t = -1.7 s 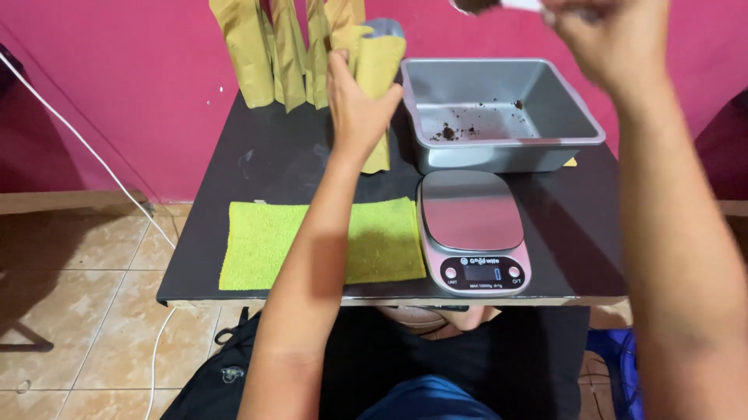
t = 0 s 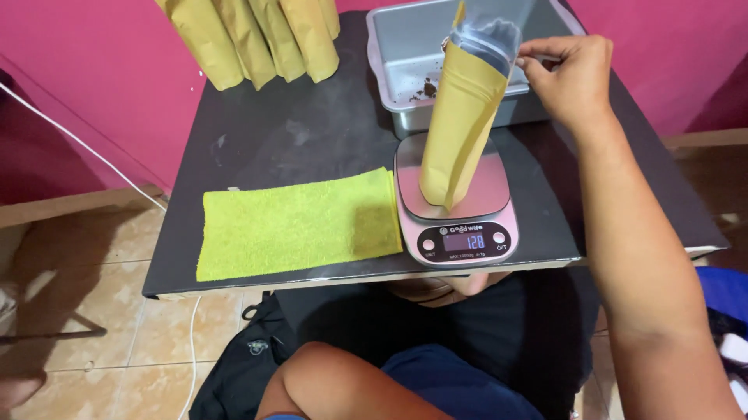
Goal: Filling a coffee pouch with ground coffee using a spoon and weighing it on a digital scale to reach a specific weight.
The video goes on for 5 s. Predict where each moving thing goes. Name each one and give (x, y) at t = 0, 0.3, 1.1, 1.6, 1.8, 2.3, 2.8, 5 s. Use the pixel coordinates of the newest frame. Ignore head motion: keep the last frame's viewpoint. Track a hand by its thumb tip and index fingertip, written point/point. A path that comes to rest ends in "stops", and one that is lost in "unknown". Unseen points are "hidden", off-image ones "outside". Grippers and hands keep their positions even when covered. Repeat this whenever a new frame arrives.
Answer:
white plastic spoon: (521, 56) (524, 54) outside outside outside outside (433, 47) hidden
gray plastic tub: (467, 58) (467, 58) (467, 58) outside outside outside outside (440, 49)
right hand: (521, 56)/(520, 50) (526, 54)/(519, 46) outside outside outside outside (460, 36)/(451, 34) unknown

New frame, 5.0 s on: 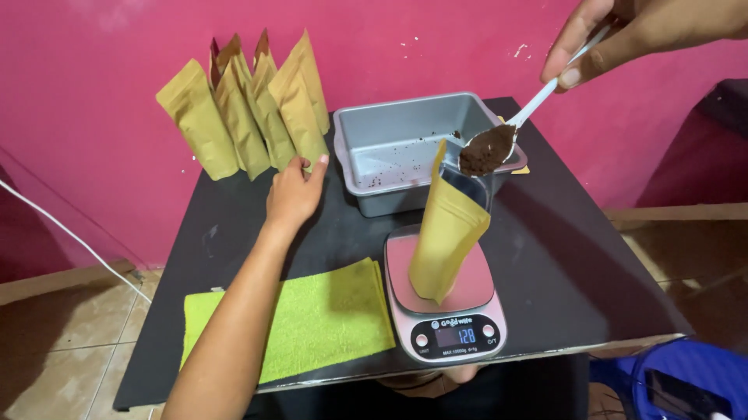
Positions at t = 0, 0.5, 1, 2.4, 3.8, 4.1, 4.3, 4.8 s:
white plastic spoon: hidden hidden (503, 80) (537, 137) hidden hidden hidden hidden
left hand: (324, 155)/(310, 166) (323, 159)/(308, 167) (324, 158)/(311, 168) (387, 173)/(393, 172) outside (351, 358)/(346, 391) (299, 252)/(315, 257) (421, 206)/(439, 190)

